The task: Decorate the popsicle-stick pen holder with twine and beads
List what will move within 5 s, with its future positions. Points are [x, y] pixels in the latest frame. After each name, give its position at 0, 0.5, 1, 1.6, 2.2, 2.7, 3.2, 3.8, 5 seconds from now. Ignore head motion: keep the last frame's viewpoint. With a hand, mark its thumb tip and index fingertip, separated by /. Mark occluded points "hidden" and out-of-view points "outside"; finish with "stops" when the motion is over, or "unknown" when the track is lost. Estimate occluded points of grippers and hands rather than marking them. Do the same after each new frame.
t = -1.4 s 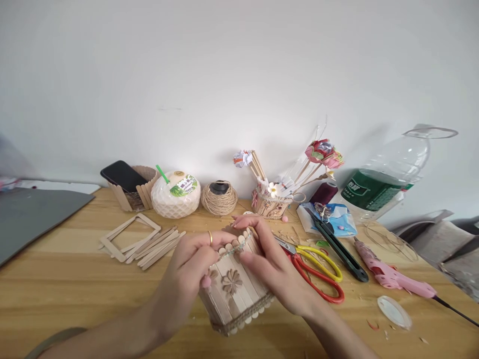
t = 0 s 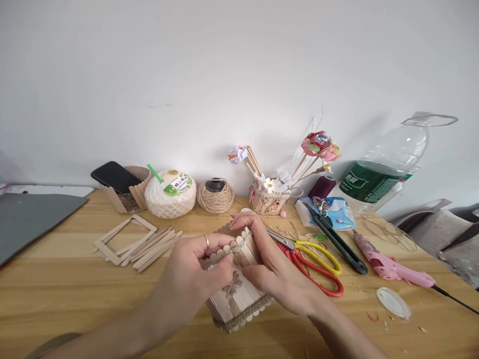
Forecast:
left hand: [232, 259]/[238, 270] [232, 257]/[242, 264] [234, 254]/[245, 252] [235, 258]/[240, 258] [236, 255]/[240, 256] [234, 253]/[242, 254] [228, 253]/[238, 260] [230, 255]/[241, 256] [218, 237]/[236, 233]
right hand: [251, 273]/[236, 235] [249, 272]/[235, 233] [250, 271]/[236, 232] [245, 270]/[234, 233] [245, 269]/[234, 233] [248, 271]/[235, 232] [248, 270]/[234, 232] [247, 270]/[234, 232] [249, 254]/[236, 226]

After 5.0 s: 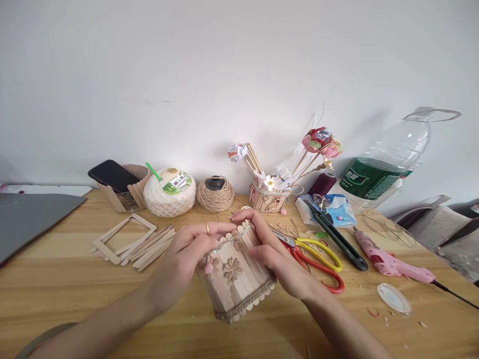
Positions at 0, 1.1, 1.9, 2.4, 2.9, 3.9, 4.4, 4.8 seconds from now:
popsicle-stick pen holder with twine flower: [236, 270] [229, 258] [227, 273] [232, 351] stops
left hand: [218, 235]/[237, 231] [229, 238]/[233, 239] [221, 237]/[223, 257] [248, 244]/[238, 249] [255, 246]/[248, 258] [265, 310]/[273, 320] [251, 315]/[261, 310] [246, 308]/[258, 316]
right hand: [251, 252]/[237, 224] [251, 225]/[249, 216] [250, 254]/[245, 263] [246, 257]/[239, 260] [262, 252]/[251, 259] [267, 311]/[245, 320] [266, 325]/[252, 334] [269, 337]/[257, 316]

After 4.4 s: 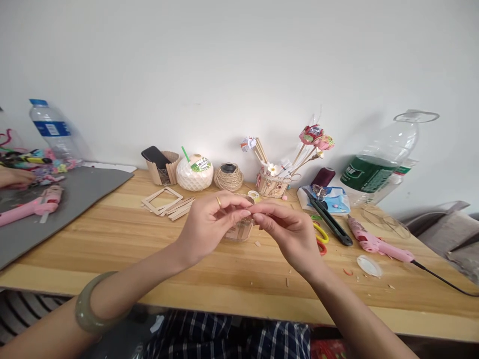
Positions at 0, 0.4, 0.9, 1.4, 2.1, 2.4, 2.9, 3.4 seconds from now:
popsicle-stick pen holder with twine flower: [237, 221] [237, 221] [237, 221] [237, 221] [233, 217] [235, 214] [239, 203] [239, 198]
left hand: [247, 211]/[252, 208] [244, 207]/[250, 206] [238, 201]/[241, 208] [202, 183]/[197, 205] [216, 223]/[224, 223] [222, 216]/[223, 214] [225, 204]/[231, 196] [226, 201]/[234, 185]
right hand: [254, 215]/[246, 212] [254, 218]/[249, 209] [258, 213]/[243, 204] [281, 202]/[266, 201] [259, 242]/[255, 245] [263, 243]/[261, 245] [266, 210]/[268, 216] [261, 215]/[261, 220]

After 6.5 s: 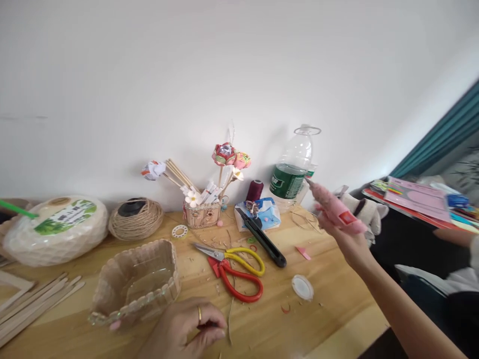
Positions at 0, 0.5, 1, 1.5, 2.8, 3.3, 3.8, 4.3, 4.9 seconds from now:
pink hot glue gun: hidden [326, 181] [271, 237] [288, 247] [277, 266] [277, 263] [319, 239] [319, 272] [318, 267]
small light-blue bead: hidden hidden [212, 308] [206, 304] [202, 272] [201, 275] [182, 266] [194, 285] [179, 308]
left hand: [220, 326]/[225, 339] [226, 322]/[219, 329] [219, 308]/[220, 305] [212, 303]/[205, 301] [203, 272]/[196, 276] [200, 273]/[195, 278] [183, 270]/[174, 268] [192, 285]/[187, 285] [178, 309]/[173, 307]

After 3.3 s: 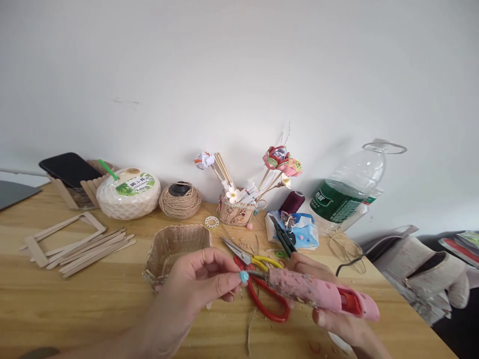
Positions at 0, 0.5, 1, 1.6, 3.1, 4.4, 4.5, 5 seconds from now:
popsicle-stick pen holder with twine flower: [178, 254] [178, 254] [178, 254] [178, 254] [187, 273] stops
pink hot glue gun: [319, 293] [372, 284] [361, 325] [357, 315] stops
small light-blue bead: [244, 276] [230, 261] [237, 284] [226, 303] [171, 262] [178, 264] stops
left hand: [243, 274]/[237, 277] [232, 266]/[222, 260] [237, 283]/[229, 281] [228, 305]/[218, 299] [144, 286]/[167, 274] [146, 290]/[176, 275] [144, 294]/[176, 275] [149, 286]/[176, 274]
right hand: [322, 322]/[295, 310] [359, 288]/[349, 268] [400, 352]/[360, 317] [312, 320]/[303, 317] [203, 272]/[205, 279] stops

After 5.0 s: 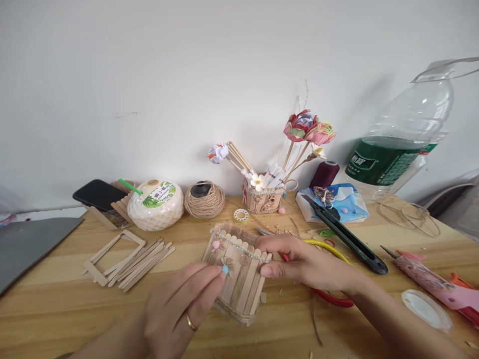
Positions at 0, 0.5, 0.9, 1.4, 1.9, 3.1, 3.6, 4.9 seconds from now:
popsicle-stick pen holder with twine flower: [237, 274] [238, 273] [238, 274] [237, 272] [224, 266] [215, 271] [218, 273] [223, 279]
small light-blue bead: [225, 269] [222, 265] [226, 269] [231, 265] [222, 261] [222, 267] [224, 270] [219, 283]
left hand: [202, 297]/[225, 280] [202, 285]/[218, 275] [206, 290]/[223, 280] [213, 262]/[228, 233] [223, 282]/[215, 246] [222, 283]/[217, 258] [224, 288]/[217, 261] [218, 291]/[207, 276]
right hand: [257, 272]/[254, 278] [257, 272]/[255, 278] [258, 271]/[255, 277] [260, 256]/[253, 258] [245, 254]/[242, 248] [230, 269]/[224, 274] [244, 256]/[235, 255] [247, 292]/[231, 231]

